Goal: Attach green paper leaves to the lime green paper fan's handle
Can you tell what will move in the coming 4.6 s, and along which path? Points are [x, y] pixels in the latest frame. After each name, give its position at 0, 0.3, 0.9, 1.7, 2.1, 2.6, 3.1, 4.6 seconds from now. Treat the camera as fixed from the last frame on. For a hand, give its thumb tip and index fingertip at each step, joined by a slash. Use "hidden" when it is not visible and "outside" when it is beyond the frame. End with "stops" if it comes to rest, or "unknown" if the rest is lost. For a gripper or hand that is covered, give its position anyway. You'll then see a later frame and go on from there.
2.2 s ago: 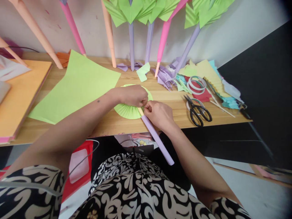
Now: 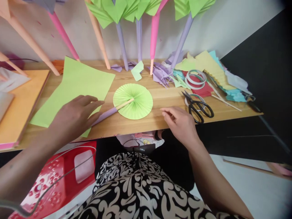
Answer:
lime green pleated paper fan with purple handle: [132, 101] [133, 101] [132, 99] [132, 102] [133, 101] [133, 102] [135, 104] [137, 107]
left hand: [103, 113]/[106, 106] [127, 102]/[129, 102] [129, 99]/[130, 104] [130, 101]/[133, 103] [126, 100]/[133, 102] [127, 100]/[133, 102] [129, 102]/[134, 104] unknown
right hand: [165, 113]/[160, 112] [154, 108]/[151, 109] [146, 104]/[145, 107] [146, 103]/[145, 105] [156, 107]/[156, 109] [145, 100]/[145, 105] [157, 108]/[156, 110] [148, 105]/[148, 109]

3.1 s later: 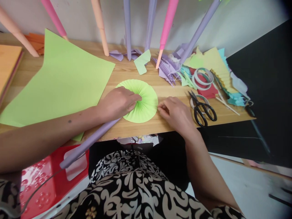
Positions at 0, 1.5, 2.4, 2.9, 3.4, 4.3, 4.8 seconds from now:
lime green pleated paper fan with purple handle: [137, 102] [140, 105] [138, 105] [142, 109] [143, 108] [143, 108] [144, 111]
right hand: [162, 108]/[161, 110] [153, 104]/[152, 108] [156, 103]/[154, 106] [159, 110]/[157, 115] [167, 115]/[165, 119] [163, 110]/[162, 114] [171, 114]/[169, 116]

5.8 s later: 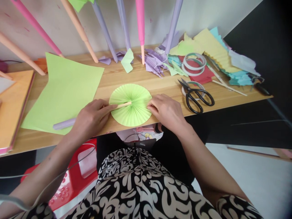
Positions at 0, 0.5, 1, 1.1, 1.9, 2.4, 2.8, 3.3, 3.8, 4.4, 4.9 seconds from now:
lime green pleated paper fan with purple handle: [130, 104] [129, 106] [131, 105] [131, 106] [133, 108] [131, 108] [130, 108] stops
left hand: [110, 111]/[116, 106] [143, 104]/[137, 108] [145, 103]/[140, 106] [145, 103]/[141, 107] [136, 101]/[134, 105] [139, 104]/[136, 109] [140, 104]/[138, 108] [140, 105]/[137, 109] [142, 107]/[138, 111] [138, 105]/[135, 111] [138, 105]/[135, 111]
right hand: [150, 106]/[151, 109] [149, 105]/[150, 107] [148, 105]/[149, 108] [150, 105]/[151, 109] [150, 105]/[150, 108] [146, 104]/[148, 109] [144, 105]/[147, 108] [149, 107]/[151, 110] [157, 106]/[158, 109] [148, 106]/[151, 111] [149, 106]/[151, 112]

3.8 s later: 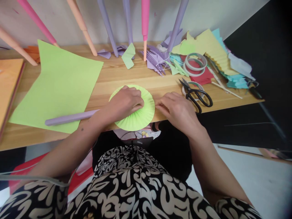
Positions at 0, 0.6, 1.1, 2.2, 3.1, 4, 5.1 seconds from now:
left hand: [142, 104]/[138, 108] [138, 103]/[135, 109] [139, 103]/[136, 108] [140, 103]/[137, 108] [141, 103]/[137, 108] [141, 105]/[137, 109] [114, 109]/[116, 108]
right hand: [158, 104]/[159, 107] [149, 104]/[151, 109] [150, 105]/[151, 110] [149, 104]/[151, 110] [146, 103]/[148, 108] [162, 105]/[163, 109] [146, 103]/[147, 108]

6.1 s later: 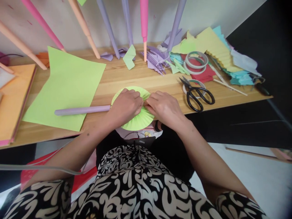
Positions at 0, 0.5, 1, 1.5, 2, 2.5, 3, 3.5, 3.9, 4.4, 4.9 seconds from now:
left hand: [141, 102]/[137, 107] [142, 105]/[139, 108] [141, 104]/[139, 107] [142, 106]/[139, 109] [141, 104]/[138, 109] [142, 105]/[139, 109] [142, 104]/[139, 106] [141, 105]/[137, 109] [142, 106]/[138, 109] [140, 106]/[138, 110] [116, 110]/[117, 108]
right hand: [147, 103]/[149, 107] [164, 102]/[164, 106] [149, 104]/[150, 109] [147, 105]/[149, 108] [166, 103]/[166, 107] [154, 107]/[155, 111] [153, 105]/[154, 109] [145, 105]/[147, 110] [145, 107]/[146, 110] [163, 104]/[163, 109] [151, 104]/[152, 107]

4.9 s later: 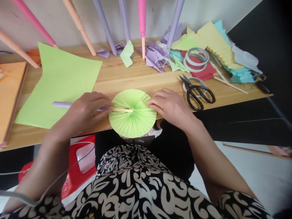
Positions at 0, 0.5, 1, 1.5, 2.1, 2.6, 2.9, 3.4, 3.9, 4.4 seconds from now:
left hand: [113, 110]/[114, 108] [111, 103]/[117, 104] [145, 107]/[138, 112] [141, 106]/[137, 111] [141, 107]/[138, 112] [149, 108]/[144, 112] [141, 102]/[140, 105] [142, 106]/[139, 110] [142, 105]/[137, 112] [140, 105]/[136, 111]
right hand: [150, 104]/[151, 107] [149, 108]/[151, 111] [148, 108]/[149, 111] [163, 109]/[164, 114] [154, 110]/[155, 115] [162, 110]/[162, 114] [157, 107]/[157, 111] [152, 107]/[153, 112] [151, 107]/[153, 111] [148, 108]/[149, 111]

